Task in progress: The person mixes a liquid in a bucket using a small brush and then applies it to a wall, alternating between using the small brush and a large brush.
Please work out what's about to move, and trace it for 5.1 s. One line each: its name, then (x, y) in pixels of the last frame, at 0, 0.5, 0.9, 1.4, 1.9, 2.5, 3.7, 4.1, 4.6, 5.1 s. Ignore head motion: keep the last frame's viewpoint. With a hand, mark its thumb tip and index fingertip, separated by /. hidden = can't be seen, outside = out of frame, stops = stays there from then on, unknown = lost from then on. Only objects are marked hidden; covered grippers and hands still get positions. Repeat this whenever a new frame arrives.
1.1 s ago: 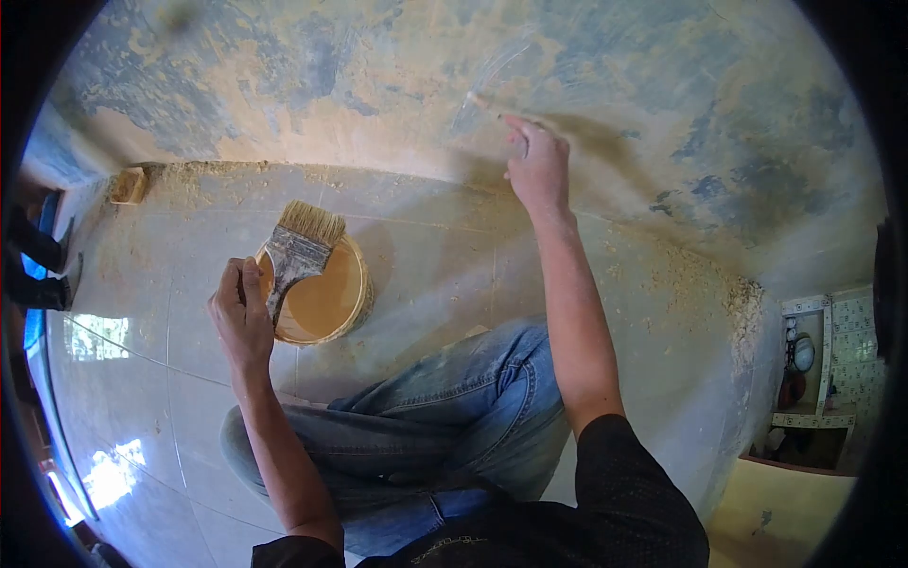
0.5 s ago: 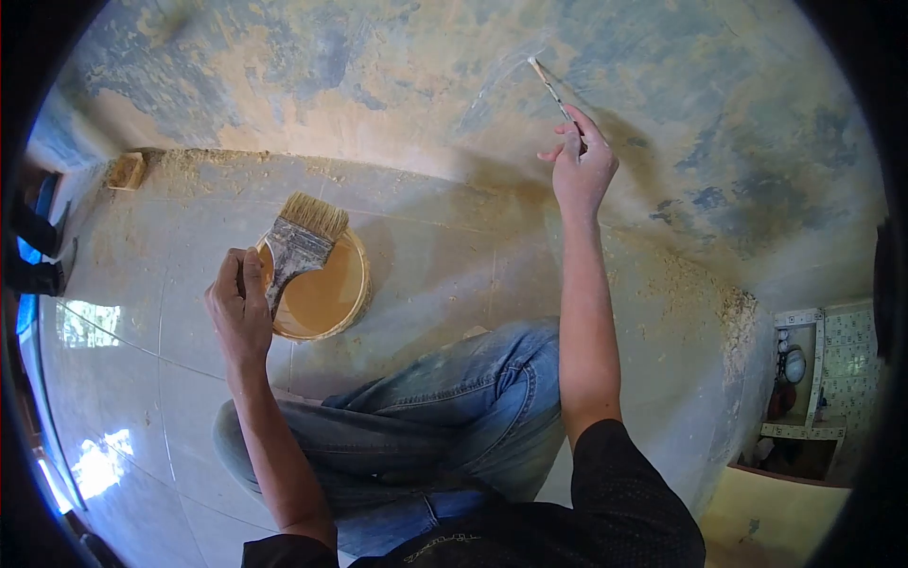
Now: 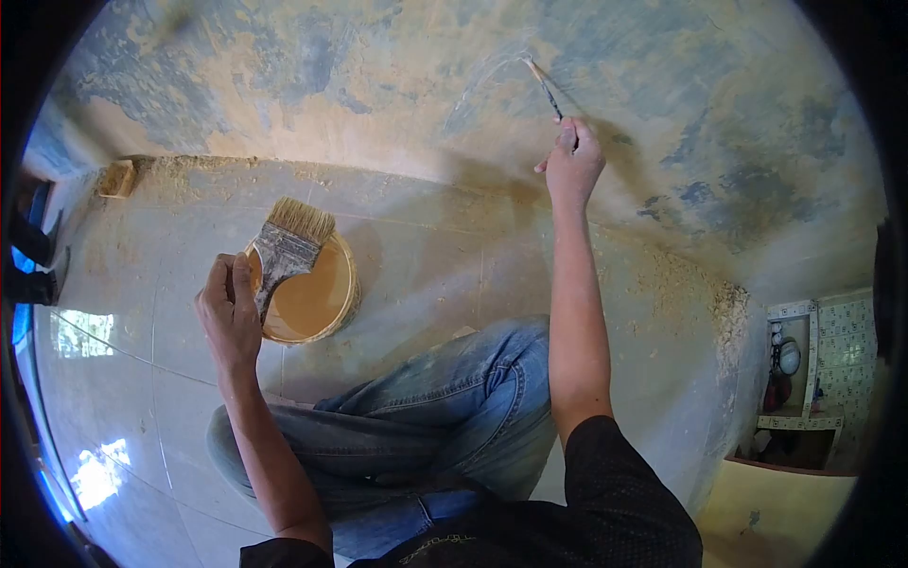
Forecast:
small thin paintbrush: (550, 98) (514, 116) (561, 103) (489, 126) (555, 90) (466, 146) (516, 85) (532, 83) (489, 107) (565, 92)
right hand: (569, 127)/(560, 118) (540, 142)/(531, 133) (548, 136)/(545, 116) (516, 151)/(510, 136) (562, 116)/(561, 110) (477, 163)/(482, 166) (522, 115)/(519, 111) (535, 108)/(531, 107) (508, 129)/(505, 133) (560, 112)/(558, 106)

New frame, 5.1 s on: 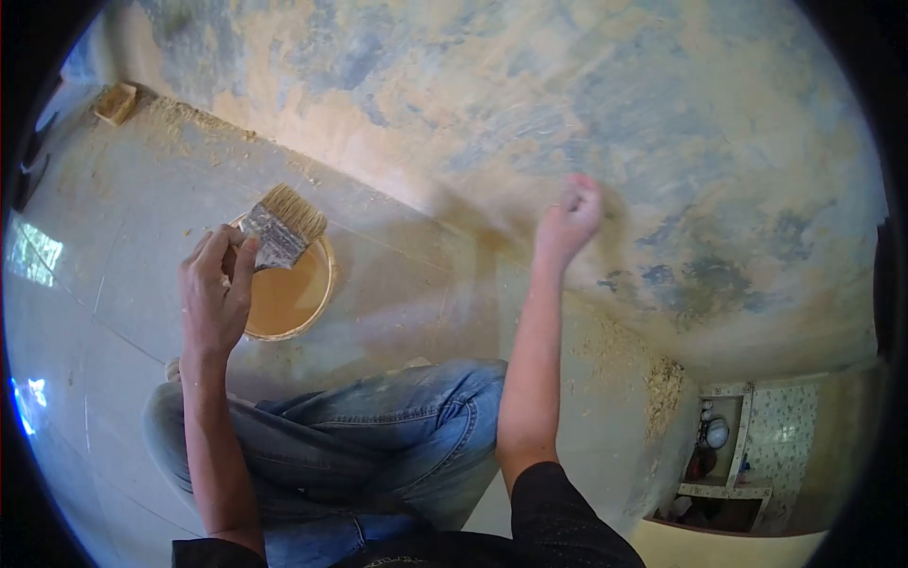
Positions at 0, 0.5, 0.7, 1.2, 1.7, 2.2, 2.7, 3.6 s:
small thin paintbrush: (577, 165) (563, 164) (558, 164) (546, 164) (476, 197) (525, 169) (512, 165) (446, 211)
right hand: (568, 181)/(566, 175) (515, 194)/(509, 192) (517, 182)/(506, 180) (529, 186)/(520, 185) (497, 206)/(485, 208) (521, 183)/(510, 186) (513, 187)/(504, 187) (473, 200)/(468, 209)

